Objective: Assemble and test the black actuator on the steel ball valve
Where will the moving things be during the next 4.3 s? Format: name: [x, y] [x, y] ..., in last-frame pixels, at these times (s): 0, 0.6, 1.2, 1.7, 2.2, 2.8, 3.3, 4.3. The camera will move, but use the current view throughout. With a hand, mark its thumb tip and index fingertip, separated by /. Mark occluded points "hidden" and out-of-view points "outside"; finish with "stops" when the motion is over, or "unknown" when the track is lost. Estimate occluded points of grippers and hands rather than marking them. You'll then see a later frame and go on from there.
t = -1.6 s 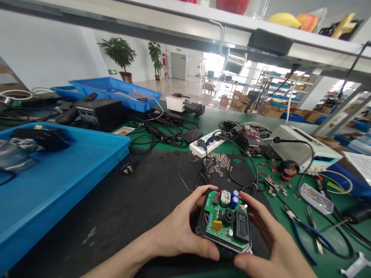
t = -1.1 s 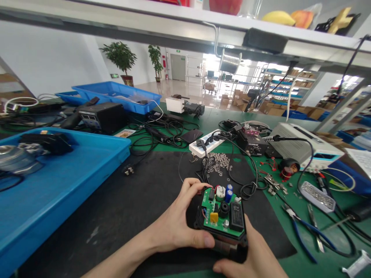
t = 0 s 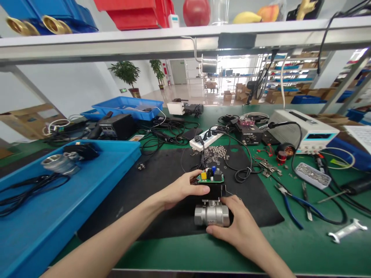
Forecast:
steel ball valve: [212, 215] [211, 220] [212, 220] [214, 219] stops
left hand: [213, 190]/[214, 177] [210, 189]/[212, 180] [207, 187]/[207, 186] [208, 197]/[208, 186] [206, 197]/[209, 182] [204, 190]/[206, 185] stops
right hand: [212, 227]/[215, 203] [211, 237]/[214, 208] [220, 234]/[219, 205] [218, 235]/[220, 205] [221, 173]/[218, 173] [224, 174]/[226, 175] [223, 208]/[221, 204] [225, 208]/[214, 202]

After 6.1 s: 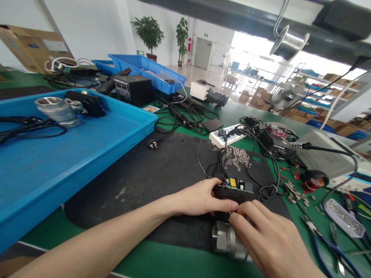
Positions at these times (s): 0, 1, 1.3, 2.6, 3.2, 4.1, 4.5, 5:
left hand: [240, 208]/[233, 196] [242, 205]/[234, 193] [240, 202]/[229, 190] [227, 209]/[227, 191] [224, 206]/[236, 211] [228, 213]/[231, 213] [229, 216]/[231, 216] [228, 221]/[239, 217]
right hand: [240, 226]/[232, 224] [248, 235]/[231, 217] [250, 233]/[233, 217] [255, 210]/[256, 212] [254, 165]/[253, 163] [241, 218]/[238, 220] [241, 220]/[239, 221] [263, 222]/[262, 218]

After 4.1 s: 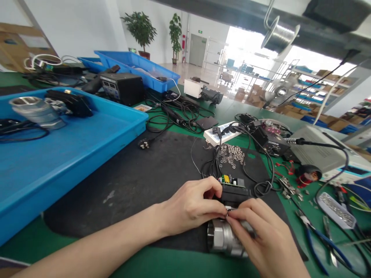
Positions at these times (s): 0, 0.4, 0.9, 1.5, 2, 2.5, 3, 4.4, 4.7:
left hand: [220, 213]/[224, 213] [222, 217]/[224, 216] [220, 221]/[232, 216] [223, 216]/[236, 211] [221, 208]/[224, 206] [225, 214]/[227, 209] [225, 220]/[232, 216] [223, 220]/[231, 215] [223, 218]/[233, 214]
right hand: [234, 218]/[231, 220] [234, 219]/[232, 221] [257, 220]/[256, 216] [240, 171]/[241, 171] [239, 166]/[242, 169] [251, 224]/[248, 222] [253, 233]/[240, 219] [251, 170]/[251, 168] [245, 165]/[246, 163]

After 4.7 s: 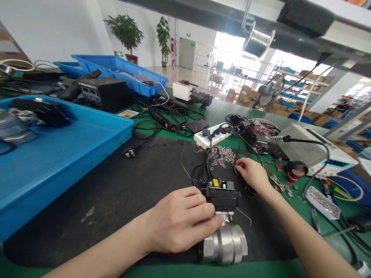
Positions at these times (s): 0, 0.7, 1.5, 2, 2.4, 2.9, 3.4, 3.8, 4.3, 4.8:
black actuator with green circuit board: [221, 195] [221, 197] [223, 195] [222, 195] [223, 194] [223, 196] [223, 197] [220, 207] [181, 208] [159, 185]
steel ball valve: [224, 244] [224, 244] [224, 244] [224, 244] [224, 244] [224, 244] [222, 243] [221, 260] [195, 276] [163, 239]
left hand: [212, 226]/[222, 221] [211, 221]/[216, 219] [213, 221]/[217, 214] [213, 221]/[219, 214] [212, 221]/[219, 214] [210, 219]/[218, 211] [204, 192]/[200, 186] [210, 190]/[205, 177] [179, 227]/[176, 172] [151, 189]/[163, 180]
right hand: [236, 166]/[237, 165] [243, 172]/[245, 174] [231, 218]/[235, 221] [233, 221]/[232, 225] [233, 219]/[232, 224] [238, 214]/[234, 220] [212, 259]/[230, 220] [222, 265]/[228, 236] [212, 257]/[202, 237] [232, 226]/[231, 218]

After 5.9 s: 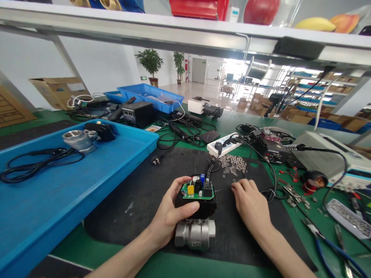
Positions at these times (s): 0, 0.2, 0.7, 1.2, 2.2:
black actuator with green circuit board: [197, 198] [204, 195] [227, 195] [225, 189] [228, 195]
steel ball valve: [195, 233] [205, 232] [227, 229] [224, 220] [227, 228]
left hand: [200, 202]/[193, 180] [206, 195]/[199, 180] [232, 196]/[220, 180] [227, 185]/[222, 179] [232, 194]/[227, 187]
right hand: [232, 192]/[230, 192] [231, 213]/[229, 214] [235, 219]/[237, 222] [233, 210]/[235, 212] [228, 246]/[237, 221]

